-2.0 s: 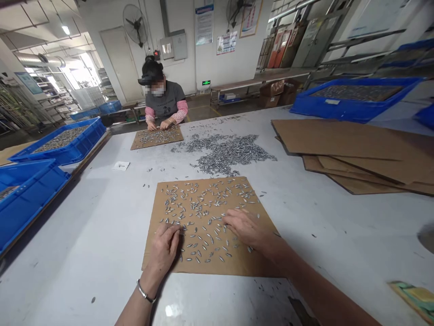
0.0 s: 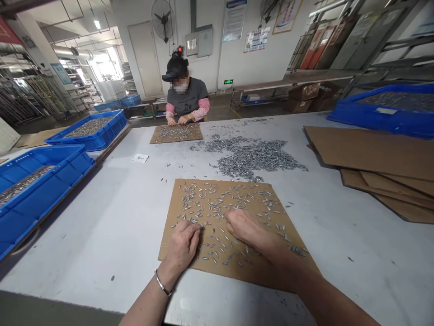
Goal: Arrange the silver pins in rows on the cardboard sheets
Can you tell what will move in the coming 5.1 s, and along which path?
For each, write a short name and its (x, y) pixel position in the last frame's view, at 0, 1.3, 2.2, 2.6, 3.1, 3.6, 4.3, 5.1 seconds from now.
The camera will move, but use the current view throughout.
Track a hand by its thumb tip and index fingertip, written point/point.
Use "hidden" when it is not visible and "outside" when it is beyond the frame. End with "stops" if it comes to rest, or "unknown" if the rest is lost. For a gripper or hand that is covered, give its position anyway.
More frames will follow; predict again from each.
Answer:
left hand: (197, 231)/(203, 228) (197, 231)/(204, 228) (196, 230)/(202, 228) (191, 227)/(197, 224) (181, 221)/(186, 219) (180, 221)/(185, 219) (178, 219)/(183, 217) (191, 226)/(195, 229)
right hand: (234, 222)/(234, 228) (239, 223)/(242, 233) (233, 225)/(234, 229) (222, 231)/(221, 239) (217, 226)/(223, 238) unknown

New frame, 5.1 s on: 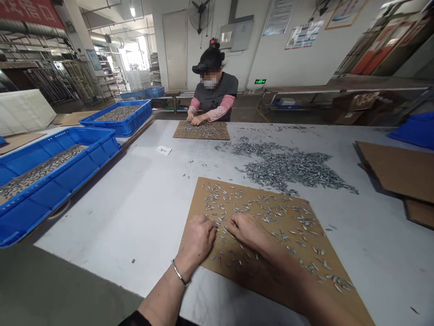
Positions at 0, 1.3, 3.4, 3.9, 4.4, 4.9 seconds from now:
left hand: (213, 226)/(217, 229) (227, 229)/(229, 237) (198, 217)/(202, 222) stops
right hand: (229, 224)/(235, 233) (233, 231)/(231, 234) (229, 233)/(229, 241) (222, 218)/(224, 224) (223, 219)/(227, 227) (221, 225)/(228, 235)

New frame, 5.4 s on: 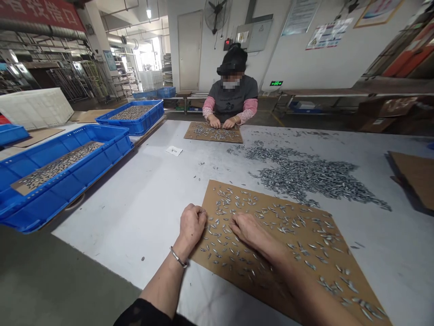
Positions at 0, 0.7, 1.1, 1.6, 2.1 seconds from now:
left hand: (202, 214)/(206, 218) (202, 216)/(207, 221) (207, 216)/(210, 221) (203, 215)/(206, 220) (201, 227)/(204, 229)
right hand: (232, 223)/(234, 229) (226, 218)/(226, 222) (218, 214)/(221, 222) (220, 214)/(222, 221) (222, 220)/(225, 227)

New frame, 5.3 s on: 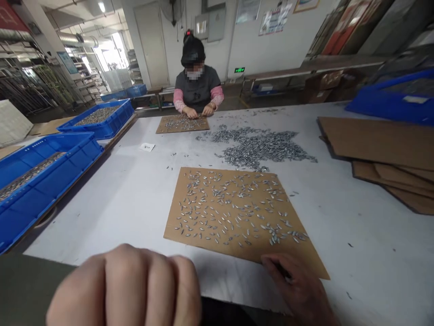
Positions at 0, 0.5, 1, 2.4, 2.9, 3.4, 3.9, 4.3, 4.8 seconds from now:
right hand: (265, 257)/(263, 260) (248, 223)/(247, 229) (214, 199)/(216, 204) (214, 194)/(215, 199) (214, 200)/(216, 206) (209, 197)/(214, 204) (209, 198)/(211, 204) (207, 197)/(209, 202) (211, 196)/(214, 202)

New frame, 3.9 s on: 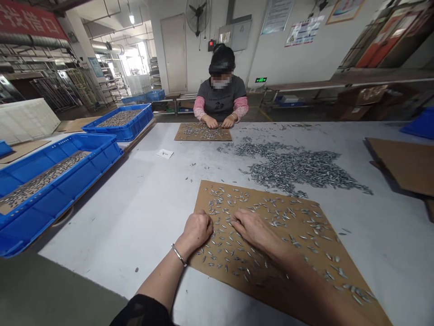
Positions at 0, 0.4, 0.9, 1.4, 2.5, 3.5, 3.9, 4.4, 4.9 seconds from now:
small silver pin: hidden hidden hidden hidden hidden hidden hidden (207, 206) (199, 210)
left hand: (209, 224)/(212, 229) (207, 220)/(209, 225) (198, 212)/(202, 217) (201, 213)/(204, 218) (206, 209)/(207, 216) (200, 205)/(202, 209) (198, 203)/(200, 207) stops
right hand: (234, 220)/(236, 227) (231, 218)/(233, 225) (237, 218)/(239, 225) (229, 218)/(231, 224) (225, 210)/(225, 213) (220, 209)/(221, 213) (212, 207)/(213, 211) (208, 207)/(210, 212) (206, 213)/(204, 218)

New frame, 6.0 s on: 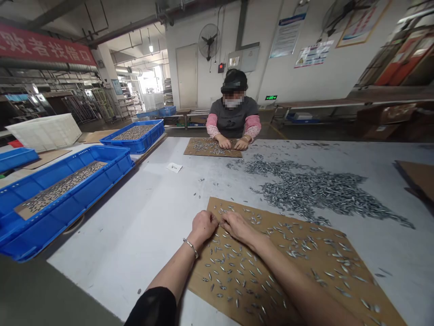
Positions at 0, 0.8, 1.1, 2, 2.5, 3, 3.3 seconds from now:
left hand: (214, 221)/(215, 224) (210, 226)/(211, 230) (210, 226)/(212, 227) (208, 217)/(209, 223) stops
right hand: (224, 222)/(224, 227) (230, 220)/(229, 226) (224, 220)/(224, 223) (222, 223)/(220, 225) (235, 222)/(235, 226) (229, 225)/(230, 230) (228, 229)/(227, 230)

